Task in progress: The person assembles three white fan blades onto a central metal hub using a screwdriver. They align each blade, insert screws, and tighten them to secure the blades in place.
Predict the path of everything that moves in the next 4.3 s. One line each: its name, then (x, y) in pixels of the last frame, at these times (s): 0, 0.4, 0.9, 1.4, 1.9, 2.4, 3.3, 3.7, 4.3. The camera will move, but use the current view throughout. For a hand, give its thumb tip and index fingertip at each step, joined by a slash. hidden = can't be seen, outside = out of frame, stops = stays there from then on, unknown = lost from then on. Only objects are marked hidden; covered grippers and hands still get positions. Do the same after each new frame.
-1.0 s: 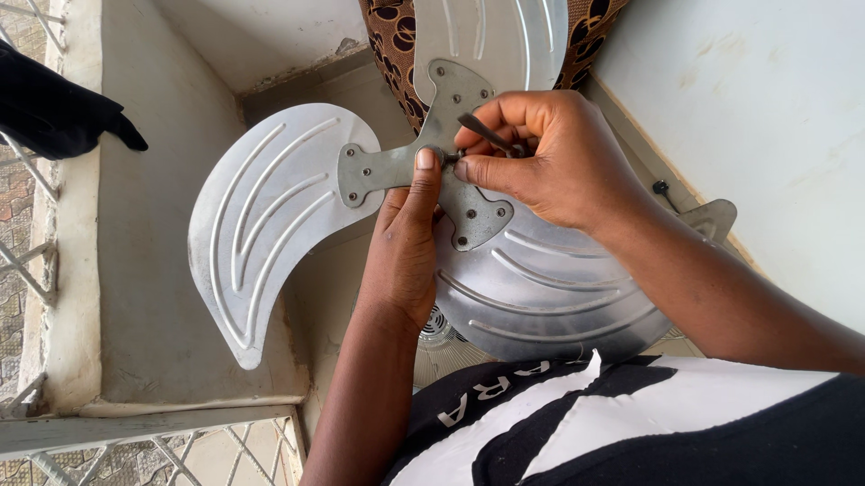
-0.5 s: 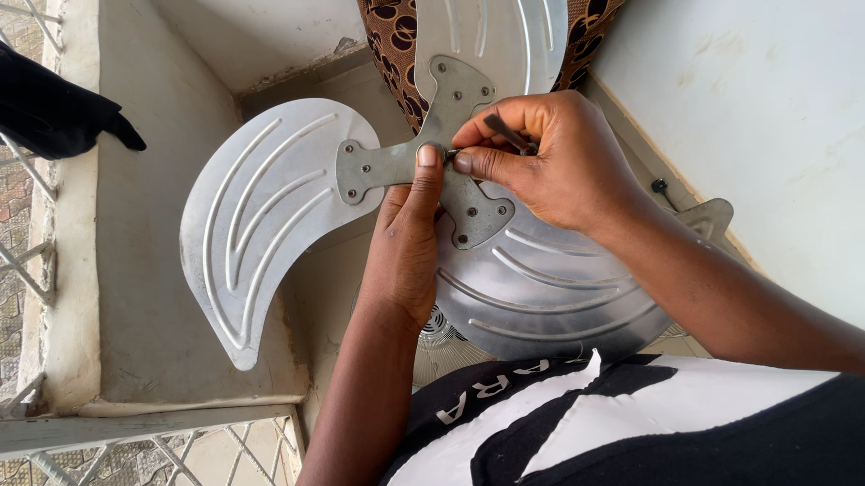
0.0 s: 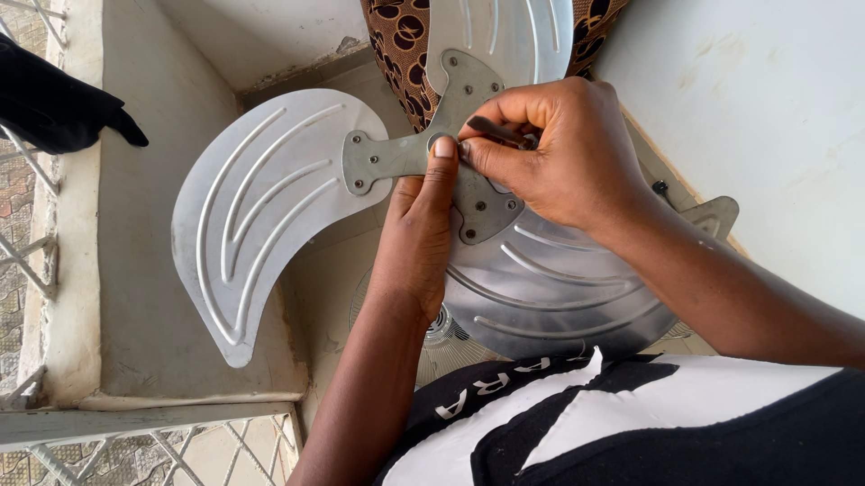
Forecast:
dark flathead screwdriver: (504, 134) (508, 130) (557, 98) (561, 94) (556, 105) (546, 110) (540, 137) (552, 134) (540, 147)
left hand: (437, 145)/(465, 168) (437, 142)/(463, 160) (411, 143)/(450, 142) (411, 142)/(455, 153) (410, 148)/(460, 167) (405, 153)/(451, 192) (415, 140)/(458, 176) stops

